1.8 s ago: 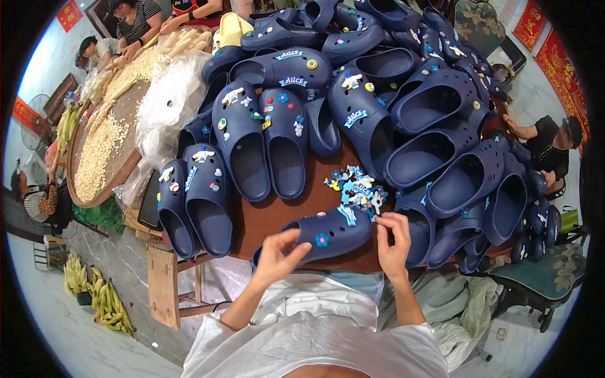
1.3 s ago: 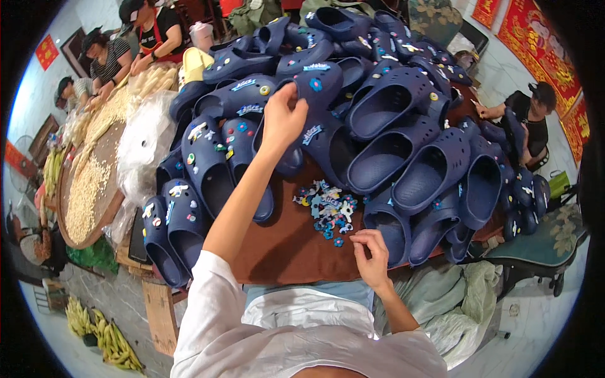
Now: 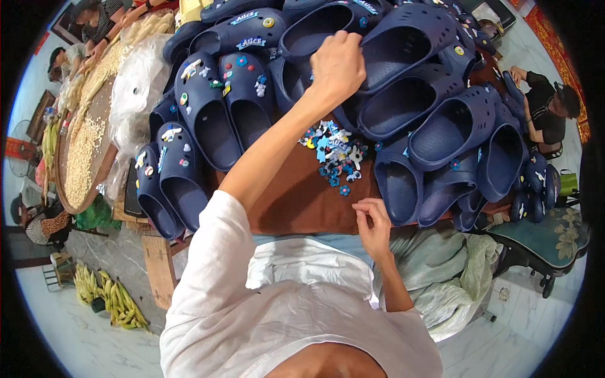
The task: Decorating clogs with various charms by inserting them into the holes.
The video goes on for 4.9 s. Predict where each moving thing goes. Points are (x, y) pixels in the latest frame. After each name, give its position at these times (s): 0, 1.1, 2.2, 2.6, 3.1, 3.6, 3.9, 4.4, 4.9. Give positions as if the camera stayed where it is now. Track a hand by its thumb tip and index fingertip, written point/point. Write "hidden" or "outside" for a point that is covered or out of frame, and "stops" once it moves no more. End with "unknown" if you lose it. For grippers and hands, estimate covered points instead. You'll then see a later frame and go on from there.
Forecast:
navy clog: (406, 43) (289, 209) (296, 207) (299, 209) (297, 210) (297, 212) (298, 212) (295, 210) (295, 217)
white cartoon puppy charm: hidden hidden (347, 173) (335, 171) (310, 173) (313, 174) (312, 176) (308, 176) (319, 186)
left hand: (359, 51)/(356, 41) (273, 251)/(266, 239) (294, 211)/(298, 204) (299, 209)/(302, 202) (297, 209)/(302, 202) stops
right hand: (358, 212)/(355, 207) (308, 226)/(313, 196) (351, 180)/(351, 158) (336, 178)/(335, 163) (314, 183)/(313, 169) (319, 175)/(319, 166) (319, 175)/(319, 167) (316, 174)/(311, 167) (321, 183)/(318, 166)

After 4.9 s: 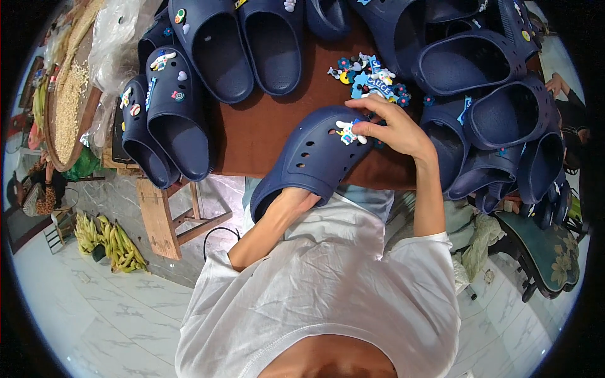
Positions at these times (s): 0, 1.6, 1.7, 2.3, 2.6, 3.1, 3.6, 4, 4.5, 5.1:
navy clog: (312, 163) (305, 153) (304, 153) (312, 148) (313, 148) stops
white cartoon puppy charm: (349, 132) (319, 113) (315, 112) (324, 100) (324, 101) (326, 102) (328, 103) (330, 103) (331, 104) (335, 106)
blue flower charm: hidden (379, 141) (379, 141) (376, 133) (374, 130) (342, 149) (339, 148) (337, 152) (342, 152) (341, 156)
left hand: (313, 150)/(320, 143) (294, 180)/(304, 170) (293, 177)/(300, 172) (313, 157)/(323, 143) (325, 159)/(328, 144) (325, 161)/(329, 151) (326, 166)/(333, 156) (327, 167)/(336, 157) (330, 163)/(335, 151) (341, 168)/(341, 158)
right hand: (353, 130)/(350, 107) (376, 118)/(374, 104) (381, 120)/(380, 109) (376, 130)/(378, 119) (372, 135)/(375, 125) (345, 158)/(346, 147) (348, 158)/(344, 154) (345, 156)/(342, 152) (345, 156)/(343, 146) (344, 156)/(345, 148)

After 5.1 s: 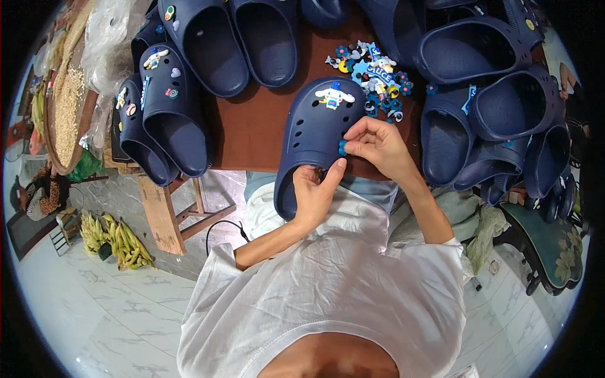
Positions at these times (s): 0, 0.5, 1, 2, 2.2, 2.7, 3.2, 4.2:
navy clog: (315, 144) (313, 142) (312, 141) (317, 147) (318, 151) (318, 153) (313, 156) (312, 155)
white cartoon puppy charm: (334, 95) (328, 94) (324, 95) (332, 102) (336, 108) (344, 113) (336, 116) (341, 123)
blue flower charm: (342, 147) (338, 143) (338, 144) (343, 153) (345, 160) (350, 166) (344, 168) (335, 174)
pale blue heart charm: hidden (399, 116) (396, 118) (391, 122) (368, 126) (355, 136) (346, 138) (347, 148)
left hand: (342, 160)/(341, 149) (333, 156)/(336, 145) (311, 156)/(319, 140) (315, 151)/(324, 131) (319, 157)/(329, 138) (330, 167)/(332, 153) (319, 166)/(326, 153) (307, 157)/(310, 144)
right hand: (345, 147)/(346, 139) (339, 149)/(338, 137) (393, 128)/(394, 111) (390, 129)/(393, 120) (368, 133)/(373, 125) (358, 138)/(358, 131) (348, 143)/(350, 135) (392, 108)/(398, 88)

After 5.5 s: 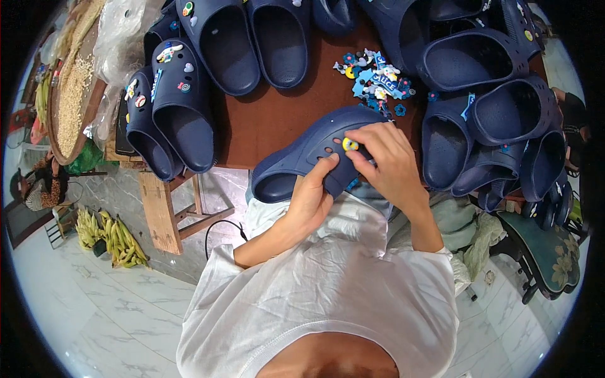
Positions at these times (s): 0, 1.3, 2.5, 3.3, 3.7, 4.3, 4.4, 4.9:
navy clog: (319, 154) (320, 156) (317, 158) (319, 166) (325, 165) stops
small pale blue bow charm: hidden hidden hidden hidden hidden (359, 109) (336, 146) (332, 154)
left hand: (332, 153)/(338, 146) (335, 154)/(336, 145) (336, 153)/(337, 146) (318, 172)/(334, 159) (319, 174)/(331, 163) (320, 166)/(329, 159) (321, 165)/(329, 161) (324, 155)/(336, 158)
right hand: (354, 152)/(353, 136) (348, 159)/(346, 147) (346, 164)/(351, 152) (347, 151)/(346, 138) (383, 95)/(377, 86) (368, 120)/(365, 112) (351, 149)/(345, 140) (348, 170)/(341, 159)

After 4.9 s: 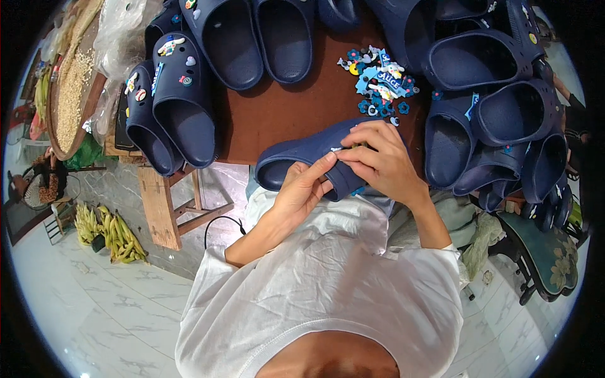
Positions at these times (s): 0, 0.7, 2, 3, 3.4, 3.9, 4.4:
navy clog: (326, 159) (330, 157) (325, 146) (328, 147) (311, 69) outside outside
white cartoon puppy charm: hidden hidden (369, 117) (361, 66) outside outside hidden
blue flower charm: (358, 191) (362, 189) (350, 164) (349, 129) (375, 58) outside hidden
pale blue heart charm: hidden hidden (368, 142) (367, 94) (375, 15) outside hidden
round yellow charm: (356, 143) (360, 142) (332, 117) (316, 83) (305, 29) outside hidden
small pale blue bow charm: (336, 150) (340, 152) (314, 133) (301, 106) (296, 59) outside hidden
left hand: (328, 151)/(339, 155) (337, 154)/(341, 146) (295, 136)/(312, 135) (333, 151)/(333, 123) (340, 143)/(331, 91) (276, 108)/(265, 81) outside
right hand: (351, 166)/(344, 155) (366, 163)/(368, 153) (382, 132)/(385, 111) (338, 184)/(356, 157) (319, 178)/(340, 126) (296, 126)/(308, 66) (351, 148)/(352, 125)

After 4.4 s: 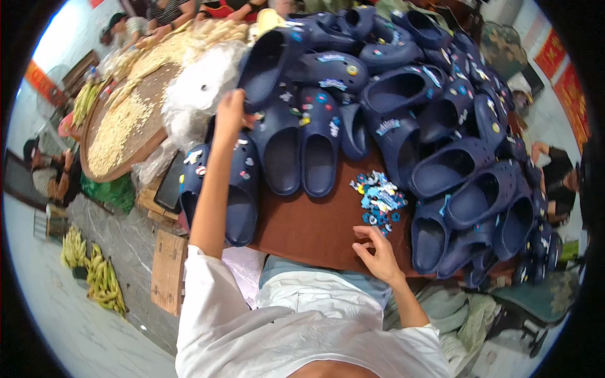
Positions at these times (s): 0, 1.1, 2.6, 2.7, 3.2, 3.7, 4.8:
navy clog: (270, 64) (284, 88) (284, 88) (284, 88) (284, 88) (284, 88) hidden
plain navy clog: (483, 194) (483, 194) (337, 243) (336, 243) (338, 240) (338, 239) (333, 241)
left hand: (239, 91)/(242, 98) (305, 142)/(304, 125) (309, 244)/(313, 237) (315, 252)/(321, 246) (339, 262)/(342, 249) (334, 237)/(342, 232) (328, 218)/(340, 211)
right hand: (354, 245)/(355, 229) (454, 232)/(474, 226) (340, 275)/(350, 259) (337, 276)/(351, 258) (336, 280)/(351, 259) (374, 219)/(375, 203) (371, 199)/(373, 193)

